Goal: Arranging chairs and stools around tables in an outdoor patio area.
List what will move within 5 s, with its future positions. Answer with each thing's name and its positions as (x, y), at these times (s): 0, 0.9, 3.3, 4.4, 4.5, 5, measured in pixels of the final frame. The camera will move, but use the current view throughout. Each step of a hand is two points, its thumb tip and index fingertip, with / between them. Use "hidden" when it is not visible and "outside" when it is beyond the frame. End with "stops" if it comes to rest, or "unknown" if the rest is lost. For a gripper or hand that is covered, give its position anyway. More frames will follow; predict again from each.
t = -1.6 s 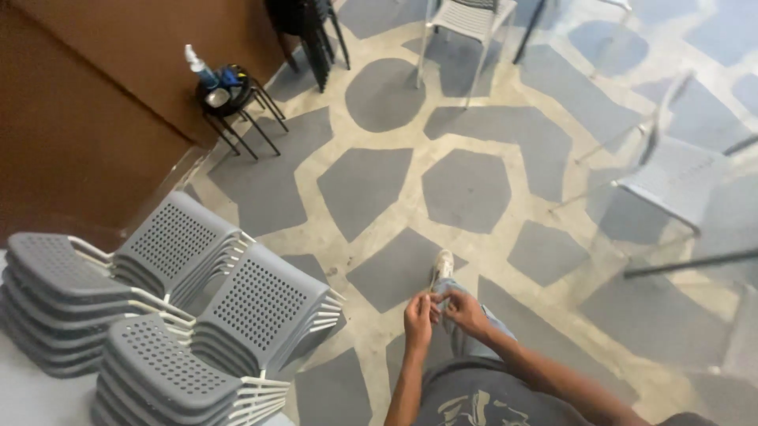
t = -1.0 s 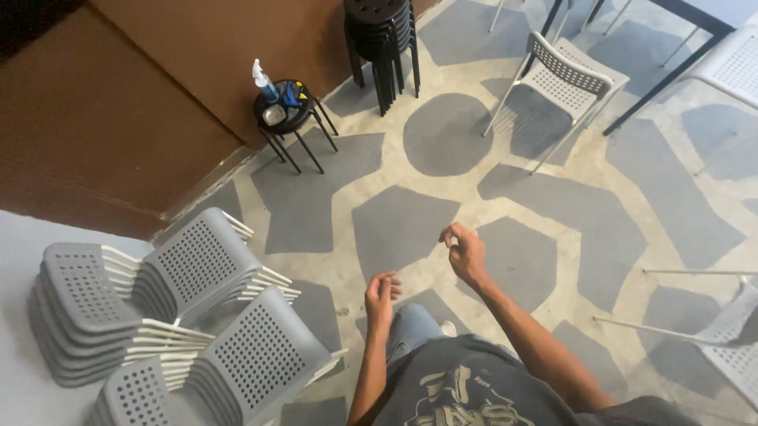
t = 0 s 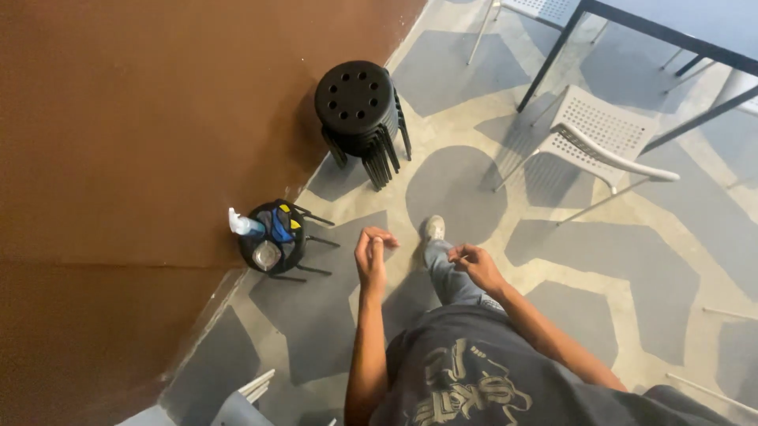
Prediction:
black round stool with holes: (354, 97) (354, 97) (516, 156) outside outside outside
left hand: (378, 237)/(388, 240) (314, 87)/(318, 87) (495, 50)/(524, 59) outside outside outside
right hand: (452, 258)/(446, 254) (401, 94)/(397, 95) (561, 222)/(596, 227) outside outside outside

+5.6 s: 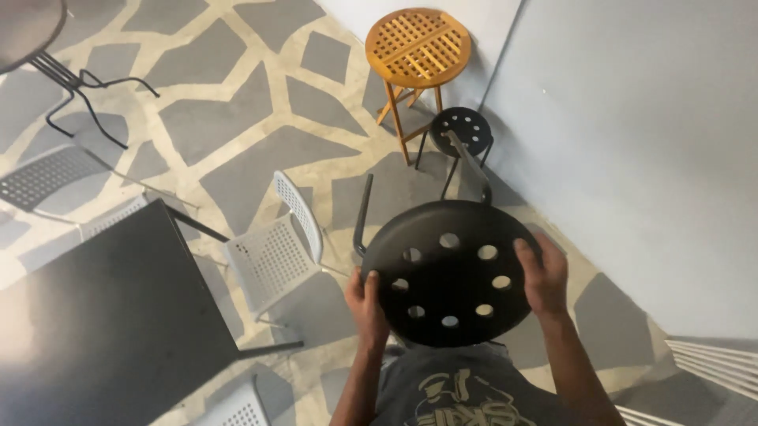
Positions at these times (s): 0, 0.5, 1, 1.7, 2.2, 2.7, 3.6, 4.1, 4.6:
black round stool with holes: (450, 275) (391, 97) outside outside outside outside (371, 16) stops
left hand: (374, 271)/(378, 281) (335, 111)/(340, 121) (265, 36)/(277, 50) (265, 3)/(266, 11) (293, 12)/(292, 14) (330, 31)/(330, 32) (352, 47)/(353, 49) stops
right hand: (511, 232)/(514, 255) (437, 58)/(440, 79) (339, 22)/(342, 7) outside (389, 15)/(402, 1) (386, 7)/(399, 1) stops

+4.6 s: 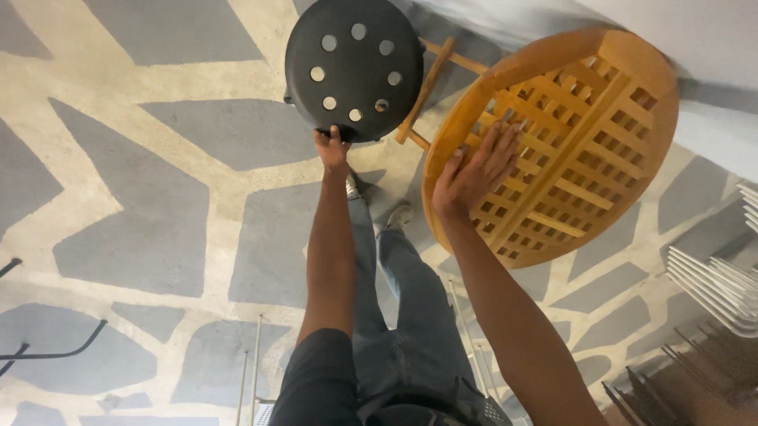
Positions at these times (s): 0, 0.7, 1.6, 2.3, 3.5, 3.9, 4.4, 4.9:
black round stool with holes: (354, 71) (405, 131) hidden hidden hidden hidden hidden hidden
left hand: (331, 119)/(323, 118) (353, 237)/(352, 222) outside outside outside outside outside outside
right hand: (461, 148)/(498, 123) (491, 182)/(485, 169) outside outside outside outside outside outside

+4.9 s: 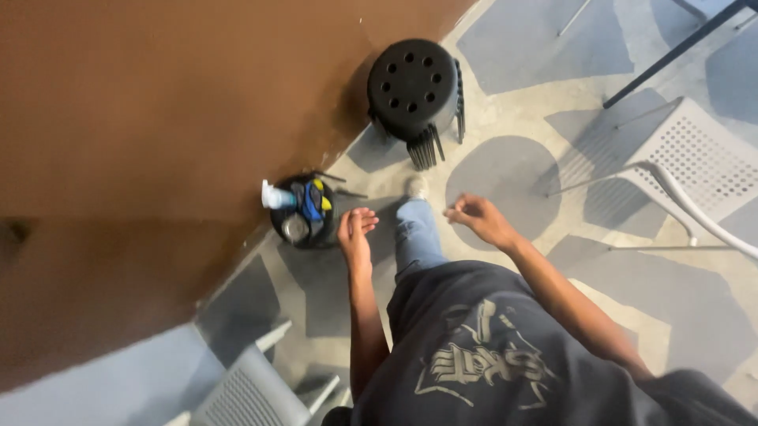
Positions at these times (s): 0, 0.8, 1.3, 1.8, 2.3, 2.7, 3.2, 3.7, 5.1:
black round stool with holes: (412, 82) (412, 82) (416, 81) (407, 57) (401, 117) (494, 396) outside outside outside
left hand: (356, 211)/(365, 211) (382, 67)/(378, 67) (376, 72)/(369, 69) (352, 43)/(352, 39) (344, 26)/(345, 22) (528, 361)/(517, 341) outside outside outside
right hand: (447, 215)/(455, 215) (459, 93)/(463, 97) (444, 67)/(464, 79) (459, 38)/(465, 43) (473, 159)/(482, 160) outside outside outside outside

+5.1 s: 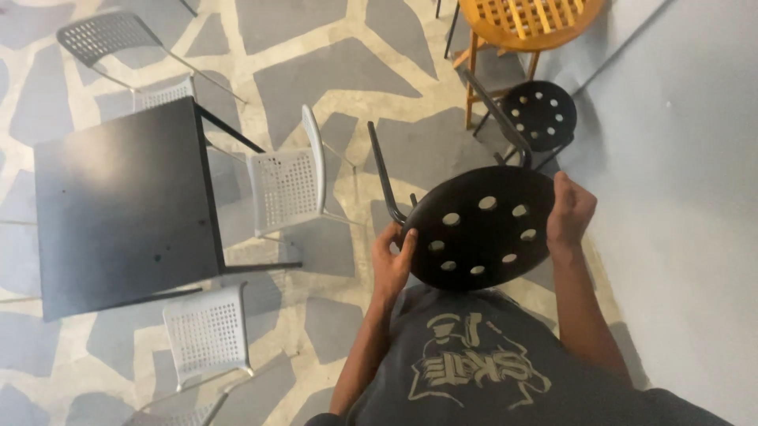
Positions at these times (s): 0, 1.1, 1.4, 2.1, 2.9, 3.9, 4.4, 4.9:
black round stool with holes: (482, 228) outside outside outside outside outside outside outside
left hand: (414, 228)/(411, 244) outside outside outside outside outside outside outside
right hand: (564, 173)/(554, 207) outside outside outside outside outside outside outside

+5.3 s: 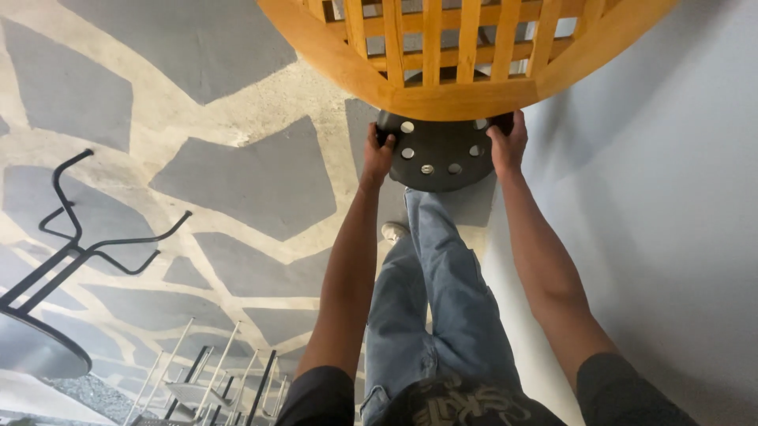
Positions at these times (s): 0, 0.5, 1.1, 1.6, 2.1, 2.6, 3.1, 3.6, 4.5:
left hand: (391, 132)/(379, 119) (389, 136)/(385, 128) (399, 132)/(390, 120) (380, 232)/(384, 221) outside outside outside outside outside
right hand: (491, 128)/(505, 107) (484, 119)/(517, 86) (492, 122)/(513, 97) (420, 208)/(413, 196) (339, 335)/(336, 333) outside outside outside outside

